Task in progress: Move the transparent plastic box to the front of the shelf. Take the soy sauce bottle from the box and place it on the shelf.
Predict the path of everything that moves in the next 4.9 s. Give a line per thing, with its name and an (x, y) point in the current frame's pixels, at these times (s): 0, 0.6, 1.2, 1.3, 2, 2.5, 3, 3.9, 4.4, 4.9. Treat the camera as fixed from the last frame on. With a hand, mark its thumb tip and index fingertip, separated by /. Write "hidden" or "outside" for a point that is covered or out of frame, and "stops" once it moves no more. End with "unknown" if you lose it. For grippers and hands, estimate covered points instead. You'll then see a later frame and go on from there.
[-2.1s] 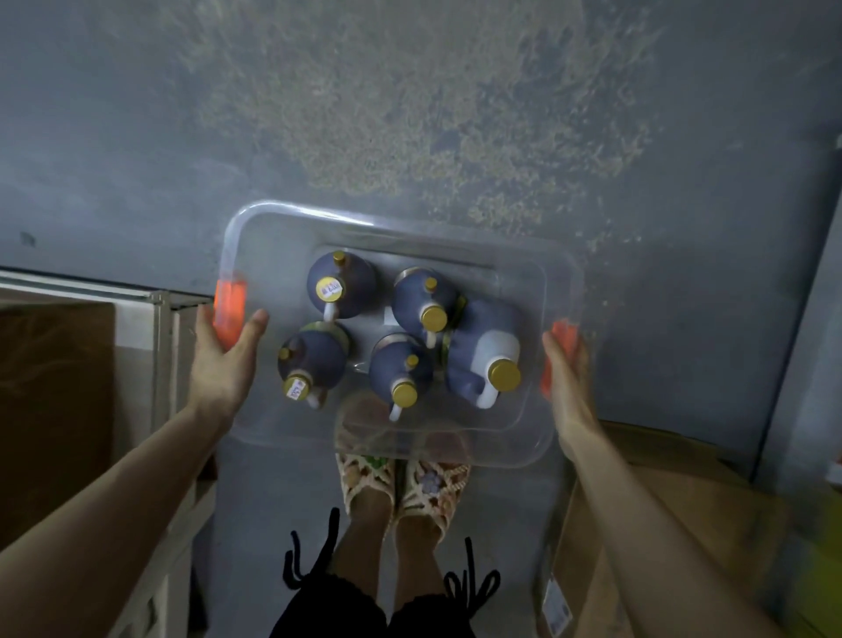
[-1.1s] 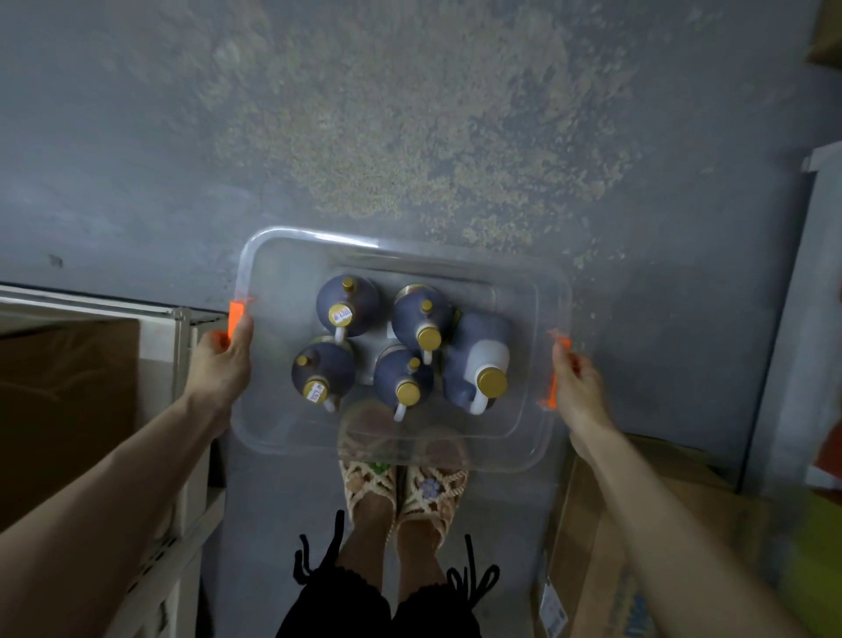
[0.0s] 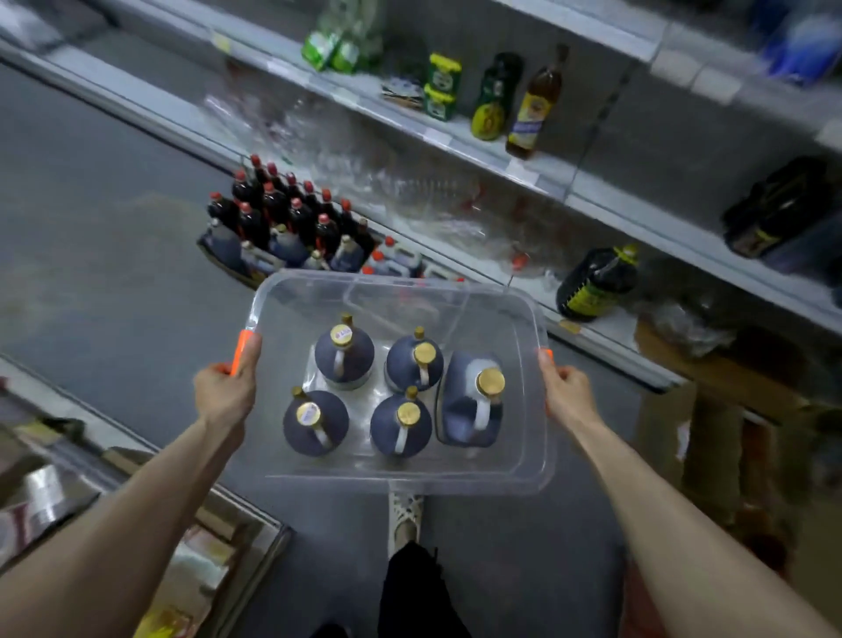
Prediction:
transparent plastic box with orange handles: (395, 384) (257, 193) (79, 90) (58, 75) outside (50, 52) (126, 114) (186, 176) stops
left hand: (255, 326)/(238, 380) (84, 158)/(83, 202) outside outside outside outside (71, 57)/(63, 68) (145, 130)/(137, 137) (148, 132)/(141, 138) (140, 125)/(141, 134)
right hand: (540, 346)/(543, 383) (364, 119)/(381, 149) (165, 18)/(181, 33) (138, 8)/(154, 18) outside (121, 23)/(128, 53) (180, 100)/(177, 114) (222, 166)/(214, 180) (223, 166)/(219, 181) (207, 155)/(218, 163)

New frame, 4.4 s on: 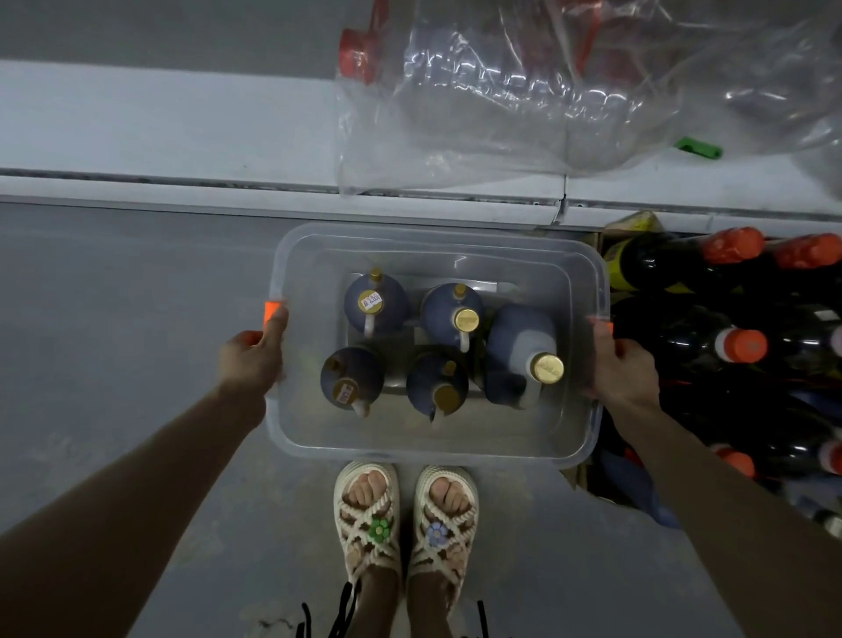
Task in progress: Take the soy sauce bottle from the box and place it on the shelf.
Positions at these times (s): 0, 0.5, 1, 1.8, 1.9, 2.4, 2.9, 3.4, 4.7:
gold-capped soy sauce bottle with red and yellow label: (453, 314) (453, 314) (453, 314) (465, 308) (464, 306) (500, 291) outside hidden hidden
left hand: (281, 302)/(284, 338) (274, 320)/(284, 332) (379, 322)/(383, 322) (397, 313)/(403, 317) (404, 312)/(410, 314) (480, 289)/(462, 303) unknown
right hand: (599, 310)/(586, 349) (590, 330)/(596, 316) (456, 310)/(472, 296) (451, 304)/(467, 292) (454, 306)/(468, 296) (574, 294)/(568, 300) unknown

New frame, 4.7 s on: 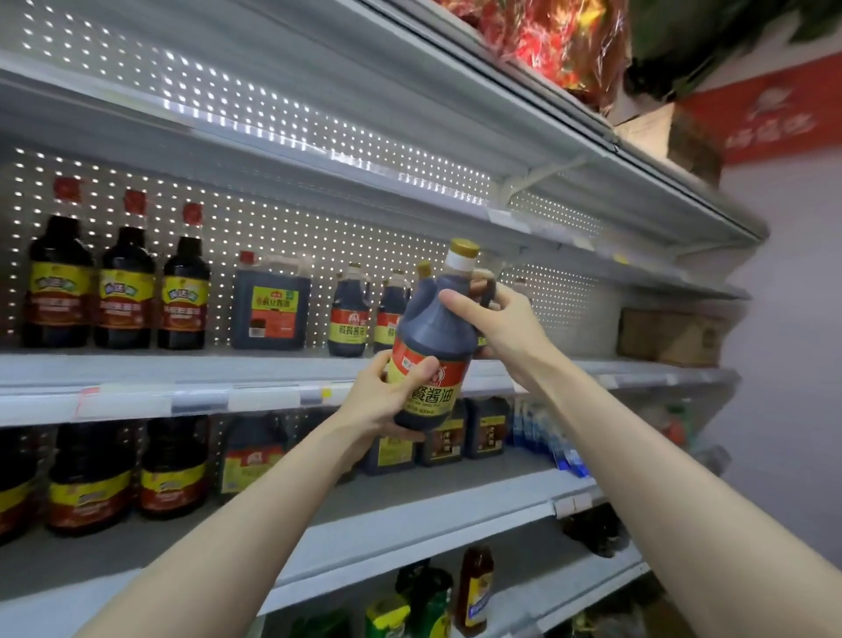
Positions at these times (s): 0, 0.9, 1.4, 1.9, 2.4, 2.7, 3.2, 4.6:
gold-capped soy sauce bottle with red and yellow label: (433, 347) (408, 306) (378, 319) (370, 324) (370, 323) (369, 323) (364, 325) (355, 328)
left hand: (440, 352)/(421, 347) (454, 303)/(440, 304) (439, 311)/(434, 311) (440, 307)/(425, 311) (425, 306)/(415, 304) stops
right hand: (442, 290)/(446, 279) (460, 270)/(458, 262) (438, 281)/(440, 275) (436, 287)/(430, 286) (442, 303)/(430, 301) stops

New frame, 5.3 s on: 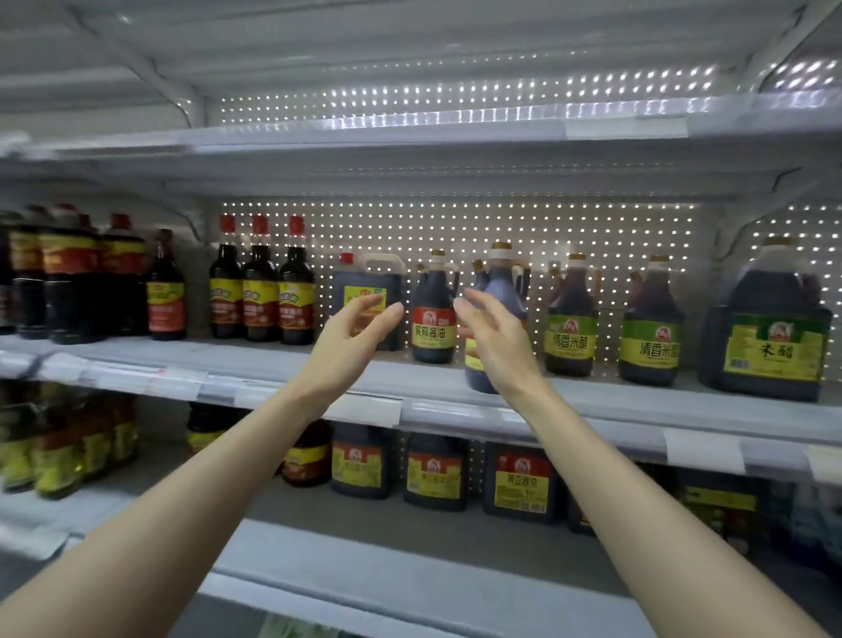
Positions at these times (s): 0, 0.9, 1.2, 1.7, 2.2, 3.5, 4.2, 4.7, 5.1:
left hand: (400, 301)/(386, 290) outside outside outside outside outside outside outside outside
right hand: (455, 294)/(458, 285) outside outside outside outside outside outside outside outside

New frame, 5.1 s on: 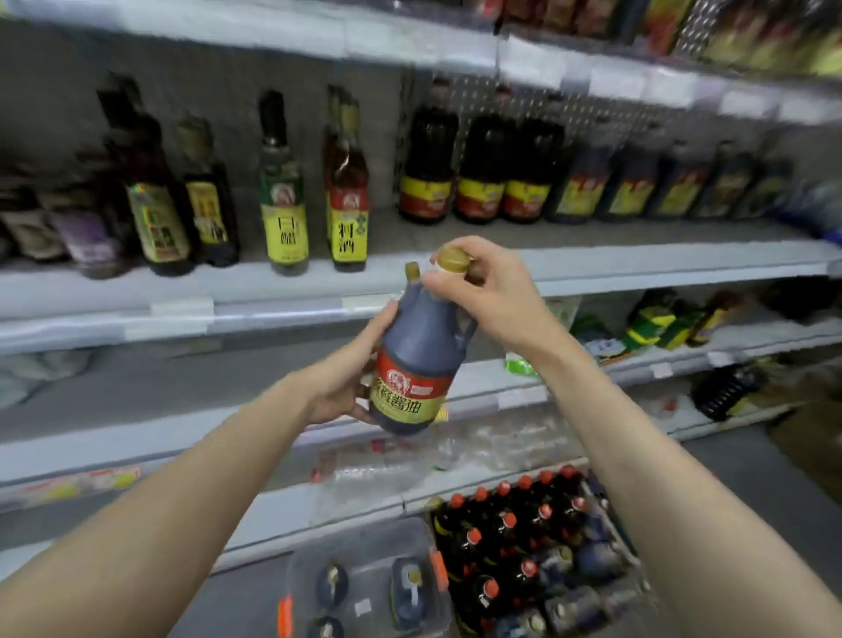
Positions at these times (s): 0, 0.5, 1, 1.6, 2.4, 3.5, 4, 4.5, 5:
gold-capped soy sauce bottle with red and yellow label: (421, 353) (656, 178) outside outside outside outside (829, 30) (838, 27) (839, 27)
left hand: (397, 303)/(419, 348) (627, 115)/(633, 183) outside outside outside outside/(824, 28) outside/(807, 33) outside/(816, 25) outside/(817, 25)
right hand: (423, 276)/(434, 274) outside outside outside outside outside outside outside outside

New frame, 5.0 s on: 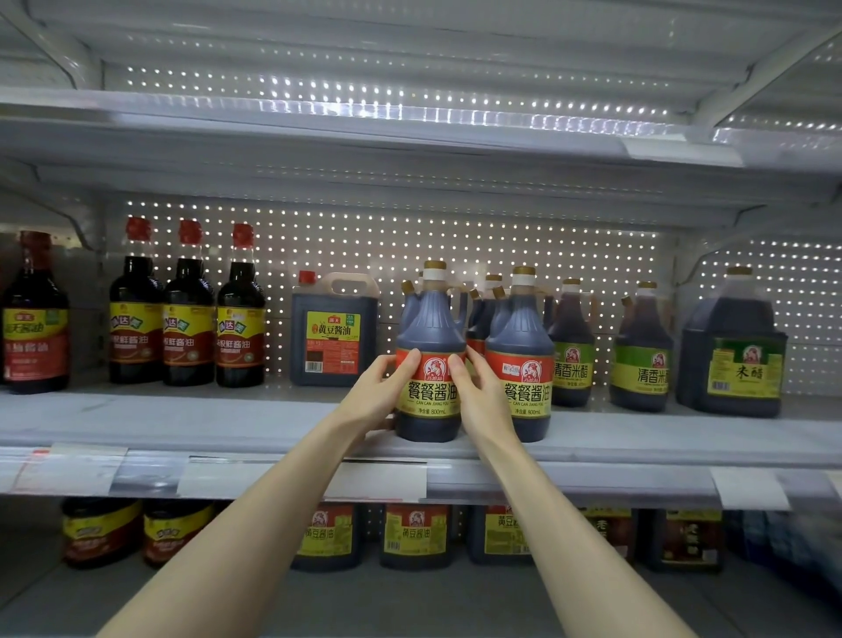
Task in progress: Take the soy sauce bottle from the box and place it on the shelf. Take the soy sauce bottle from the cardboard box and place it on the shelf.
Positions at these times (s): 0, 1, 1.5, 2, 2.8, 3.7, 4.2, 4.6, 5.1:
left hand: (419, 350)/(414, 356) (421, 356)/(409, 351) (415, 344)/(395, 336) (392, 405)/(379, 379) outside outside outside outside outside
right hand: (451, 355)/(454, 339) (451, 355)/(460, 338) (457, 350)/(472, 329) (453, 388)/(464, 369) outside outside outside outside outside

